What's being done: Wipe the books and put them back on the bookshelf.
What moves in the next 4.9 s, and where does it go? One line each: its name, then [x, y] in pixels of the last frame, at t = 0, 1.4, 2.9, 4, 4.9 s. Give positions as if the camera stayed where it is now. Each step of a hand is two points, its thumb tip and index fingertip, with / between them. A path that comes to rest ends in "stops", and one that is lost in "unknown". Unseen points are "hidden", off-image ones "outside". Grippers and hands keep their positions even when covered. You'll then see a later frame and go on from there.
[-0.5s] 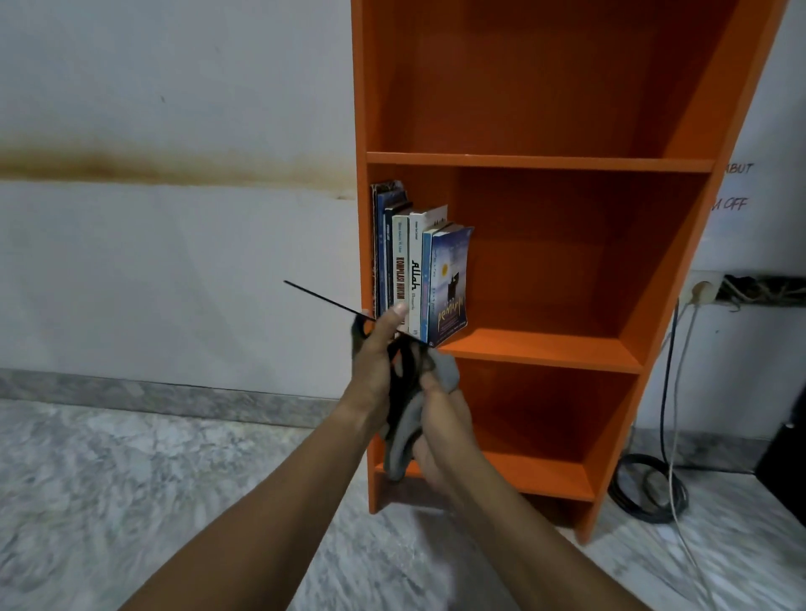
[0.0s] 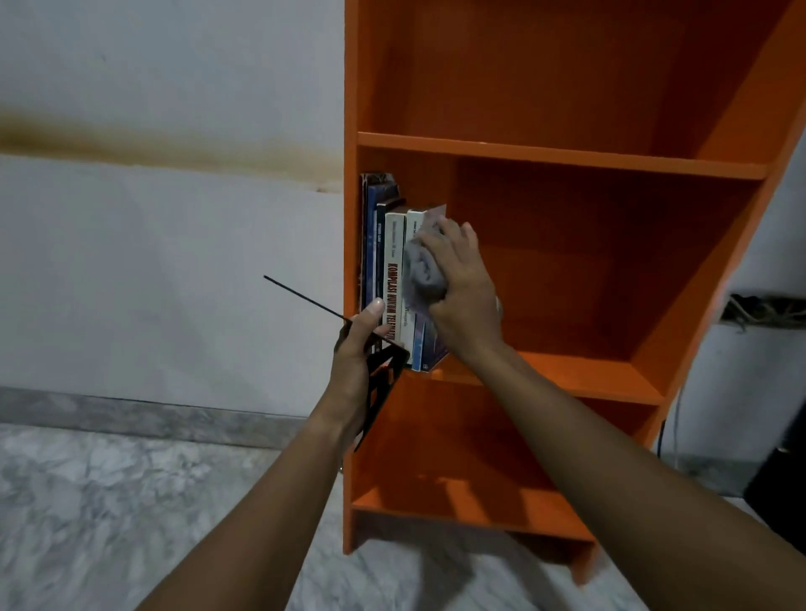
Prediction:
black metal bookend: [382, 363] [516, 391] [502, 330] [503, 331] [476, 317]
gray and purple rag: [423, 275] [577, 477] [522, 430] [519, 426] [487, 420]
left hand: [386, 301]/[397, 306] [504, 447]/[483, 342] [441, 324]/[359, 313] [439, 325]/[361, 309] [443, 312]/[370, 311]
right hand: [421, 288]/[423, 236] [537, 361]/[565, 384] [499, 370]/[517, 300] [499, 365]/[515, 298] [474, 356]/[491, 291]

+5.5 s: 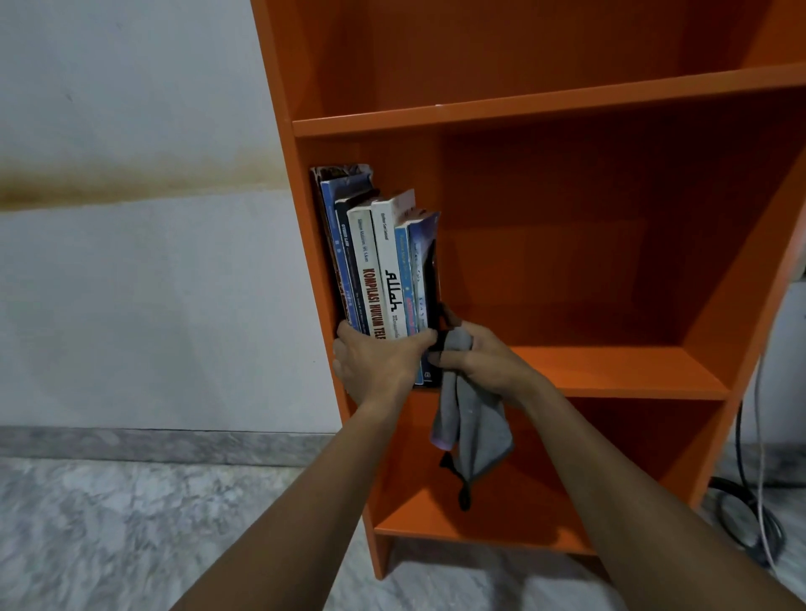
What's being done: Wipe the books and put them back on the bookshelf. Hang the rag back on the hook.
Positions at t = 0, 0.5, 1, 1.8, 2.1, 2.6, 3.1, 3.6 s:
gray and purple rag: [470, 413] [449, 424] [448, 429] [353, 452] [275, 380] outside outside outside
row of books: [380, 270] [375, 275] [367, 257] [367, 257] [367, 257] [367, 257] hidden hidden
left hand: [431, 325]/[354, 320] [404, 342]/[378, 340] [422, 346]/[429, 366] [305, 405]/[296, 364] [264, 358]/[274, 353] outside outside outside
right hand: [426, 363]/[426, 342] [402, 349]/[431, 353] [426, 363]/[451, 311] [323, 340]/[325, 371] [289, 340]/[280, 351] outside outside outside

